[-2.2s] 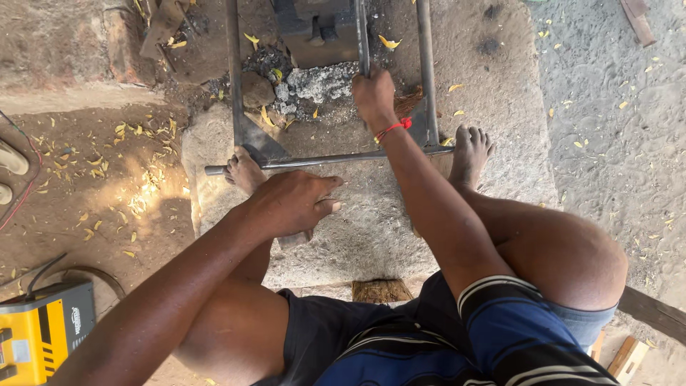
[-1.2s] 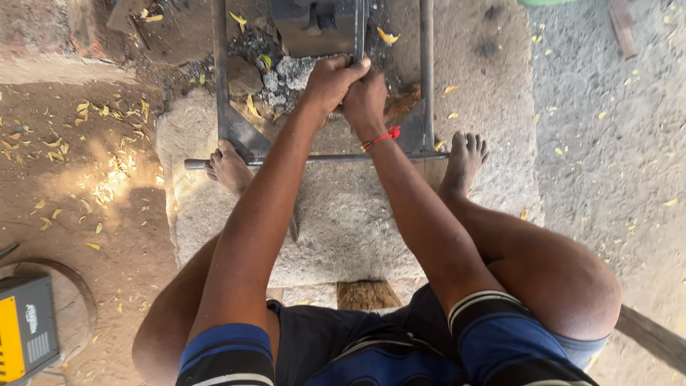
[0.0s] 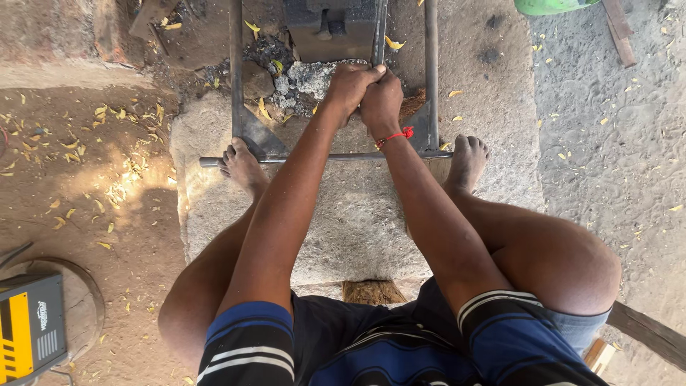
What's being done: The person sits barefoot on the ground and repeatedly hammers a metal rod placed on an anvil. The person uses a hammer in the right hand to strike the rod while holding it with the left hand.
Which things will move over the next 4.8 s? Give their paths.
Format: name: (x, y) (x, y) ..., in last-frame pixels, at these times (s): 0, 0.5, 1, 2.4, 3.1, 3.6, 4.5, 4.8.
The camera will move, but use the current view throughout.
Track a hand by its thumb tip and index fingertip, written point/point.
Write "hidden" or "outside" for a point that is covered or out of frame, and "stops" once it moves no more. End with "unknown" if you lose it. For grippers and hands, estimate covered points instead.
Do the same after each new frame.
long metal tongs: (379, 36) (386, 44) (408, 22) (387, 46) (390, 36) (375, 28) (394, 42) (401, 47)
left hand: (380, 68)/(381, 83) (384, 79)/(386, 90) (411, 88)/(400, 107) (392, 89)/(390, 100) (392, 62)/(390, 75) (378, 40)/(379, 50) (398, 71)/(391, 86) (405, 81)/(401, 95)
right hand: (374, 78)/(369, 75) (380, 86)/(378, 86) (388, 105)/(391, 110) (374, 99)/(372, 100) (375, 76)/(370, 71) (365, 55)/(361, 49) (384, 83)/(376, 80) (391, 90)/(384, 93)

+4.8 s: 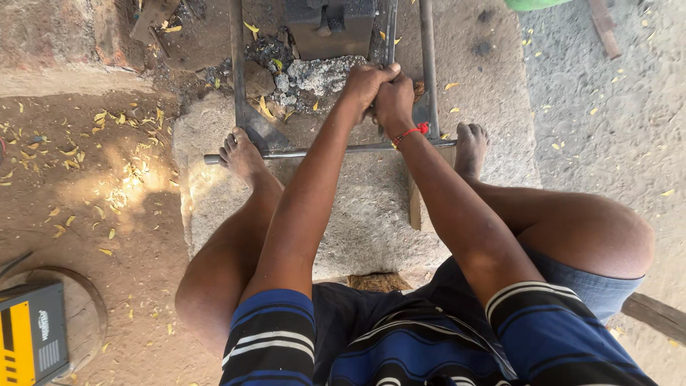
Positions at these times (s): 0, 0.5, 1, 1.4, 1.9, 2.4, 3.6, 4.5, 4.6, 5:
long metal tongs: (390, 36) (410, 45) (426, 58) (418, 54) (394, 40) (375, 28) (385, 35) (399, 42) (402, 42) (408, 44)
left hand: (395, 67)/(393, 82) (421, 83)/(422, 99) (447, 98)/(444, 114) (438, 96)/(436, 113) (406, 70)/(402, 94) (384, 47)/(384, 72) (404, 62)/(403, 84) (423, 70)/(424, 87) (425, 70)/(425, 88) (436, 73)/(430, 92)
right hand: (383, 77)/(376, 81) (407, 93)/(402, 102) (426, 114)/(424, 120) (420, 108)/(415, 118) (391, 82)/(384, 91) (373, 61)/(368, 72) (386, 77)/(383, 89) (405, 87)/(403, 96) (407, 87)/(405, 96) (418, 92)/(414, 99)

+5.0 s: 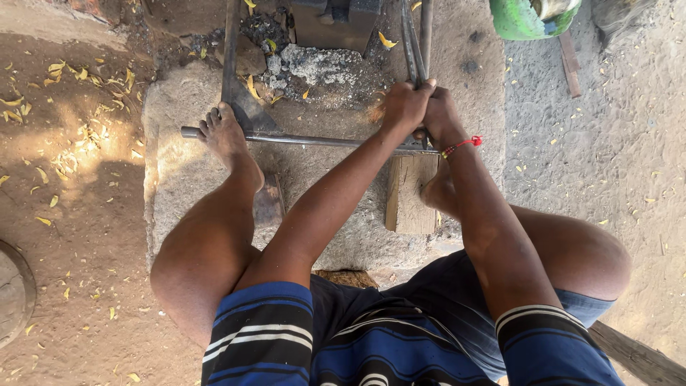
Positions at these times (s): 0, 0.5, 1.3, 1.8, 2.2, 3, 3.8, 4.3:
long metal tongs: (413, 47) (419, 55) (410, 42) (401, 38) (389, 35) (374, 27) (386, 21) (378, 13)
left hand: (434, 80)/(425, 97) (440, 92)/(433, 110) (426, 78)/(421, 97) (415, 73)/(412, 92) (400, 69)/(395, 95) (382, 53)/(380, 76) (390, 39)/(383, 59) (381, 21)/(375, 40)
right hand: (415, 95)/(410, 101) (418, 105)/(415, 111) (407, 90)/(404, 97) (396, 83)/(393, 95) (381, 80)/(379, 94) (365, 67)/(360, 79) (371, 48)/(365, 54) (366, 34)/(359, 41)

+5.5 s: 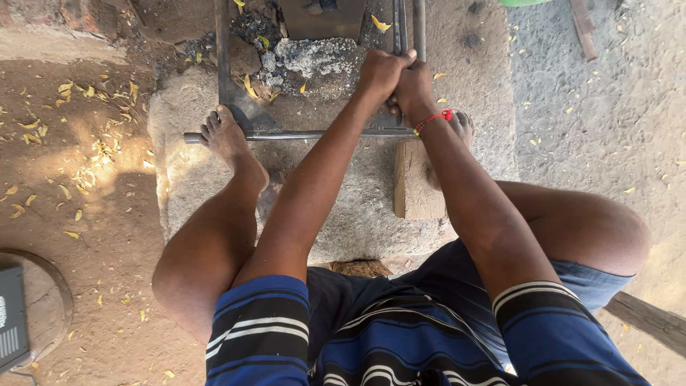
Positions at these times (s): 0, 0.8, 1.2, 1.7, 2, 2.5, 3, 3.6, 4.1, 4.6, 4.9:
long metal tongs: (400, 30) (421, 46) (427, 52) (421, 49) (408, 40) (394, 29) (384, 24) (377, 16) (384, 17) (396, 17) (399, 18)
left hand: (410, 54)/(404, 79) (442, 78)/(437, 100) (455, 88)/(446, 112) (441, 79)/(433, 105) (426, 64)/(418, 94) (408, 48)/(399, 77) (396, 35)/(388, 62) (388, 25)/(381, 50) (397, 33)/(391, 62) (417, 43)/(409, 71) (421, 46)/(413, 77)
right hand: (396, 63)/(390, 75) (423, 91)/(419, 98) (438, 102)/(429, 108) (428, 92)/(418, 103) (411, 77)/(403, 88) (395, 60)/(386, 74) (380, 49)/(371, 57) (372, 40)/(366, 51) (383, 48)/(375, 59) (394, 61)/(395, 69) (403, 61)/(400, 72)

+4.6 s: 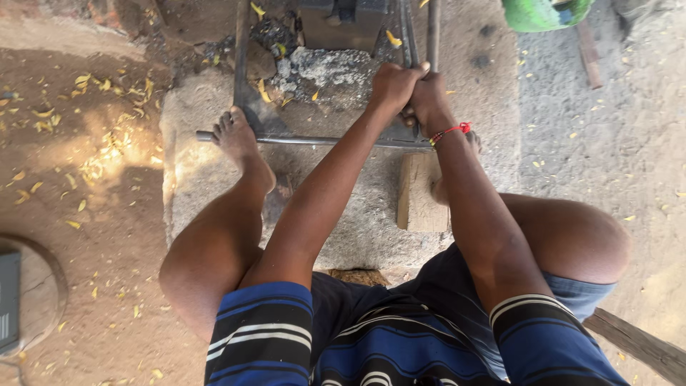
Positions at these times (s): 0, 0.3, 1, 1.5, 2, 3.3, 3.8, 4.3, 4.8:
long metal tongs: (407, 39) (410, 40) (420, 46) (431, 53) (418, 52) (380, 37) (372, 33) (387, 46) (398, 49)
left hand: (427, 63)/(417, 89) (430, 67)/(421, 95) (443, 78)/(431, 104) (447, 88)/(439, 113) (429, 75)/(421, 99) (391, 45)/(381, 59) (381, 41)/(375, 56) (398, 64)/(391, 88) (410, 71)/(402, 95)
right hand: (403, 79)/(404, 86) (412, 80)/(409, 90) (422, 93)/(420, 104) (430, 100)/(424, 112) (410, 88)/(404, 101) (370, 58)/(364, 70) (366, 54)/(361, 57) (380, 76)/(374, 88) (392, 86)/(389, 98)

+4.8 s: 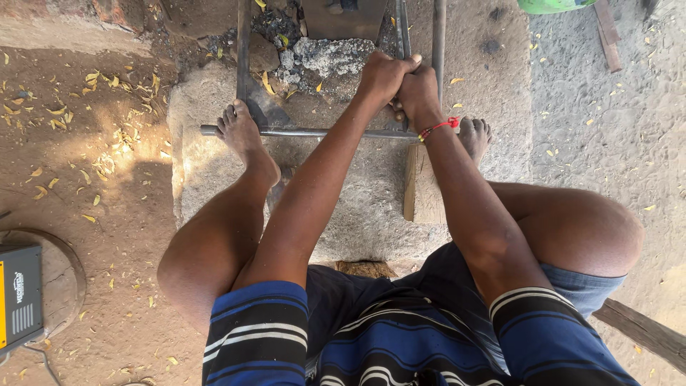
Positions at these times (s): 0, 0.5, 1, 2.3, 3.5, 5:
long metal tongs: (403, 32) (412, 33) (345, 49) (369, 21) (363, 8) (332, 15)
left hand: (416, 56)/(408, 81) (425, 64)/(417, 91) (366, 54)/(381, 61) (366, 14)/(364, 44) outside/(368, 12) (347, 41)/(331, 34)
right hand: (397, 72)/(395, 85) (412, 76)/(406, 87) (370, 106)/(358, 115) (374, 63)/(371, 70) (368, 42)/(368, 51) (339, 81)/(350, 74)

